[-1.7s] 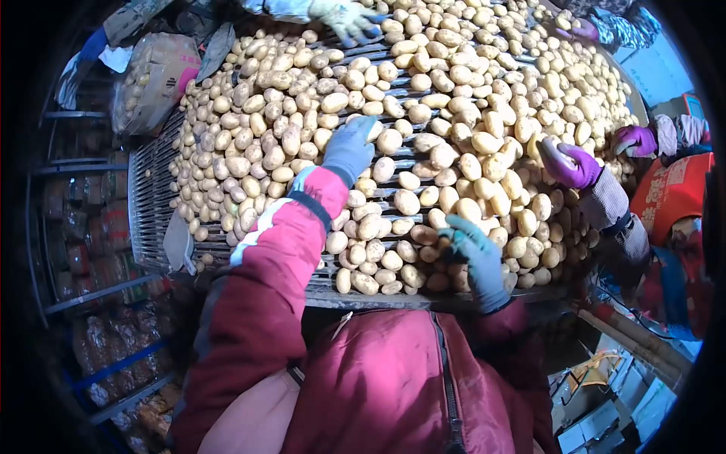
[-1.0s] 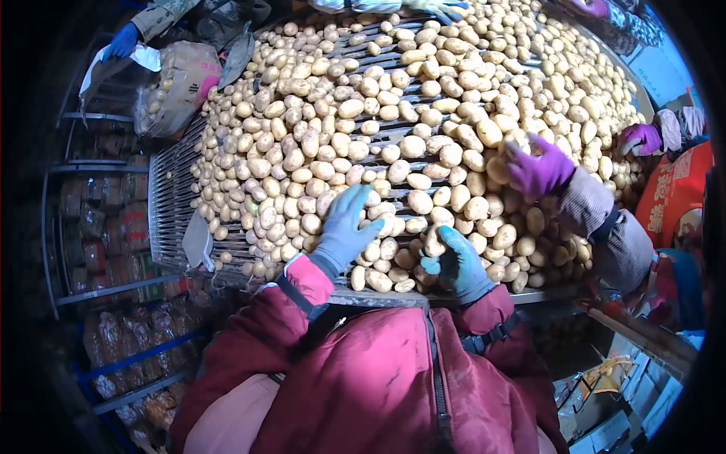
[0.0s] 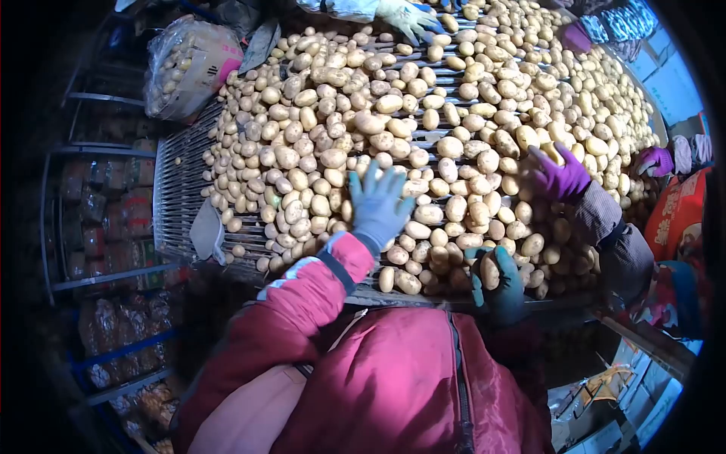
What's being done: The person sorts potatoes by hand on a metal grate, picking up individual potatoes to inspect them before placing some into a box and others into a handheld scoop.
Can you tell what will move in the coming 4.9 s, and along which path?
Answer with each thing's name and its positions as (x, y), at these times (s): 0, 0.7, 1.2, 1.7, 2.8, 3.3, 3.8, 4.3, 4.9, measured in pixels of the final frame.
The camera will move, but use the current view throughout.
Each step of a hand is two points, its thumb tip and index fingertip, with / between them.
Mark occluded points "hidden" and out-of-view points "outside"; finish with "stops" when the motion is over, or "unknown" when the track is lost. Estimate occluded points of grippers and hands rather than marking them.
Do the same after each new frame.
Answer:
oblong yellow potato: (489, 271) (463, 276) (463, 278) (477, 289) (497, 273) (489, 299) (485, 389) (459, 422) hidden
left hand: (409, 200)/(402, 173) (419, 150)/(405, 130) (380, 164)/(379, 152) (414, 135)/(416, 130) (392, 189)/(390, 170) (395, 193)/(399, 177) (401, 194)/(402, 176) (400, 192)/(401, 177) (404, 201)/(404, 181)
right hand: (501, 251)/(476, 261) (475, 259)/(456, 256) (456, 268)/(451, 252) (488, 273)/(473, 263) (482, 273)/(493, 246) (508, 281)/(481, 276) (500, 388)/(497, 374) (471, 422)/(470, 418) (495, 399)/(490, 392)

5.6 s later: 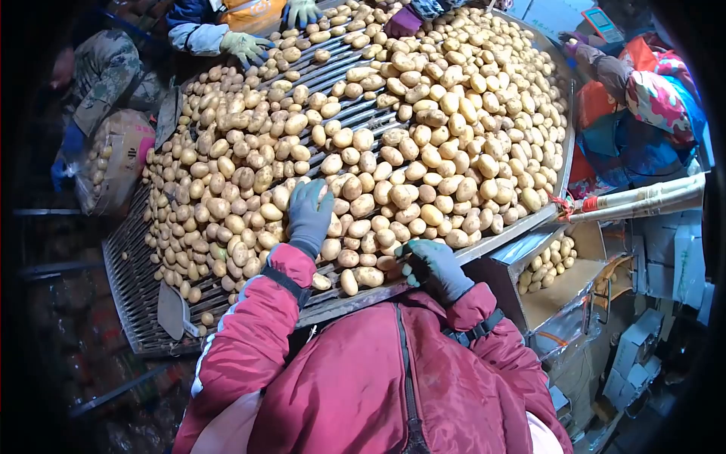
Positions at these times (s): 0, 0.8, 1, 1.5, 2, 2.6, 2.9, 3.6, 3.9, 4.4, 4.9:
round pale potato: hidden hidden hidden (413, 183) (374, 192) (375, 219) (372, 225) (386, 234) (394, 231) (373, 217) (380, 220)
left hand: (328, 197)/(323, 183) (430, 196)/(433, 192) (426, 195)/(427, 190) (416, 198)/(415, 175) (385, 194)/(389, 174) (381, 209)/(391, 199) (376, 212)/(388, 208) (389, 226)/(403, 214) (402, 220)/(413, 212) (384, 223)/(392, 202) (386, 229)/(396, 203)
right hand: (414, 248)/(406, 255) (446, 232)/(430, 244) (454, 233)/(439, 244) (482, 224)/(476, 216) (471, 227)/(465, 211) (464, 222)/(465, 198) (467, 218)/(467, 195) (470, 220)/(467, 203) (460, 221)/(450, 211) (454, 222)/(444, 210) (450, 217)/(452, 215)

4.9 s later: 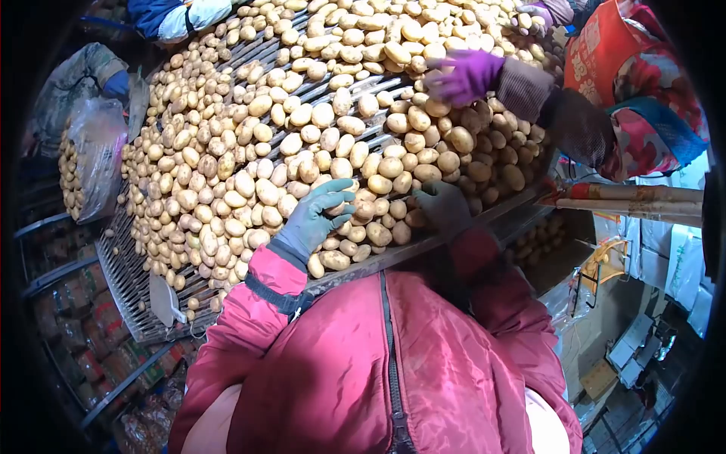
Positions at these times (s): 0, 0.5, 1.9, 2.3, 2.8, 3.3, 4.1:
round pale potato: (336, 207) (337, 227) hidden (466, 332) (476, 347) hidden hidden
small pale potato: hidden hidden hidden (459, 344) (470, 356) hidden hidden
left hand: (343, 216)/(353, 188) (346, 221)/(357, 208) (379, 284)/(393, 257) (400, 278)/(411, 257) (364, 246)/(376, 238) (256, 206)/(244, 188) (300, 129)/(288, 112)
right hand: (416, 199)/(420, 196) (408, 189)/(414, 171) (378, 268)/(369, 256) (477, 328)/(464, 318) (485, 347)/(480, 341) (372, 256)/(364, 242) (386, 173)/(376, 162)

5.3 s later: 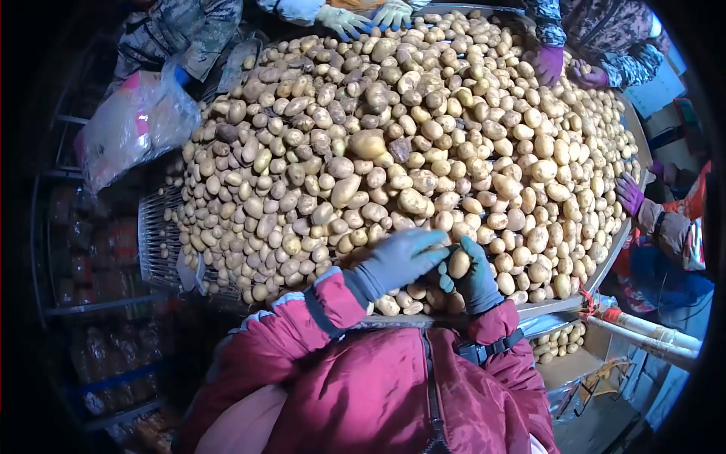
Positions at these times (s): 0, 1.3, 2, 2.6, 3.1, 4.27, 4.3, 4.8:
white plastic scoop: (189, 270) (189, 270) (189, 270) (189, 270) (189, 270) (162, 258) (157, 257) (309, 188)
oval yellow potato: (458, 262) (481, 390) (502, 412) hidden hidden hidden hidden hidden
left hand: (437, 255)/(441, 231) (373, 203)/(374, 181) (375, 192)/(378, 178) (400, 270)/(406, 248) (231, 236)/(219, 226) (188, 286)/(185, 283) (184, 287)/(181, 284) (325, 285)/(328, 277)
right hand: (465, 241)/(447, 246) (497, 381)/(490, 372) (520, 406)/(512, 399) (494, 283)/(481, 270) (394, 258)/(382, 261) (291, 280)/(282, 269) (294, 279)/(284, 269) (314, 256)/(311, 256)

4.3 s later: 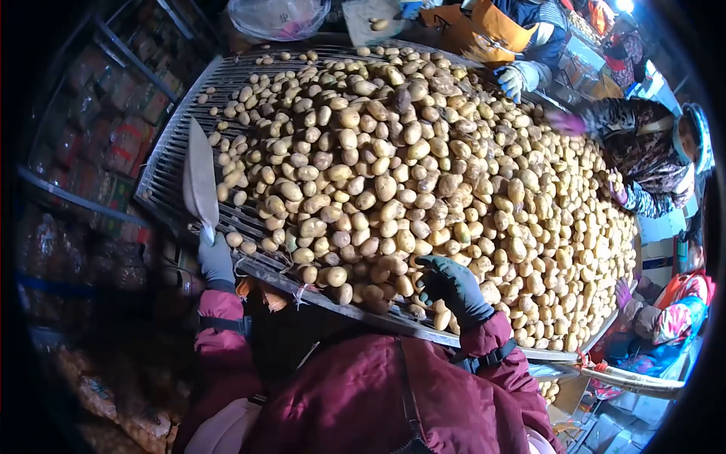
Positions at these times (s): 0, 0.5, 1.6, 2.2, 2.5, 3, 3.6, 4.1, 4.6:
white plastic scoop: (201, 177) (492, 206) (494, 233) (510, 257) (515, 261) (506, 268) (520, 281) (520, 293) (530, 299)
dark muddy potato: (402, 99) (402, 99) (493, 246) (507, 268) (508, 271) (504, 280) (517, 293) (520, 303) (526, 311)
small blotchy yellow potato: hidden hidden hidden hidden (503, 232) (505, 260) (520, 273) (519, 285) (528, 292)
small blemished potato: hidden hidden hidden hidden hidden hidden (519, 311) (526, 317) (531, 324)
left hand: (222, 231)/(218, 226) (467, 290)/(460, 284) (476, 156)/(476, 136) (469, 177)/(464, 159) (479, 171)/(472, 163) (436, 191)/(434, 177) (426, 204)/(428, 190) (425, 221)/(425, 209) (497, 237)/(491, 227)
right hand: (430, 276)/(420, 263) (470, 261)/(451, 260) (503, 282)/(495, 298) (517, 306)/(508, 313) (520, 307)/(511, 315) (510, 313)/(499, 317) (519, 324)/(512, 318) (520, 337)/(515, 328) (526, 343)/(519, 340)

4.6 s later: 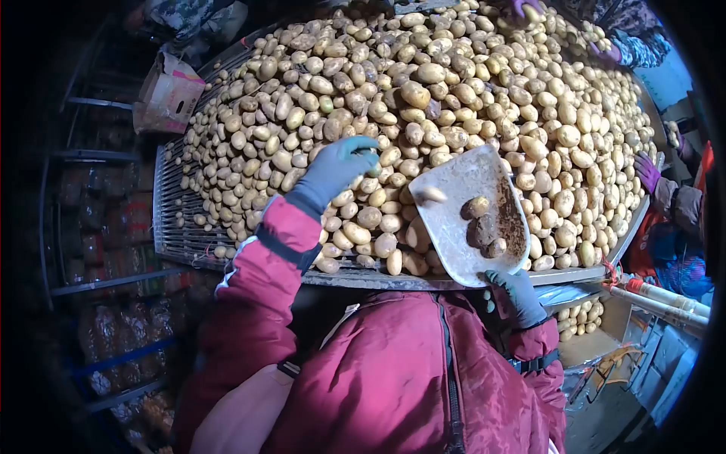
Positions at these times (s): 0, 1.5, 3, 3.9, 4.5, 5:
white plastic scoop: (471, 217) (516, 207) (546, 218) stops
dark muddy potato: (482, 232) (526, 223) (549, 233) stops
small blotchy yellow potato: (478, 207) (525, 199) (554, 210) stops
small blemished potato: (496, 247) (531, 241) (551, 251) stops
small oblong potato: (432, 195) (504, 228) (529, 234) stops
left hand: (374, 161)/(375, 151) (444, 114)/(425, 96) (489, 100)/(484, 84) (503, 104)/(501, 84) (500, 72)/(505, 64) (493, 93)/(490, 79)
right hand: (491, 274)/(486, 270) (524, 264)/(517, 265) (537, 271)/(529, 279) (540, 274)/(532, 280) (538, 274)/(531, 280) (540, 273)/(534, 274)

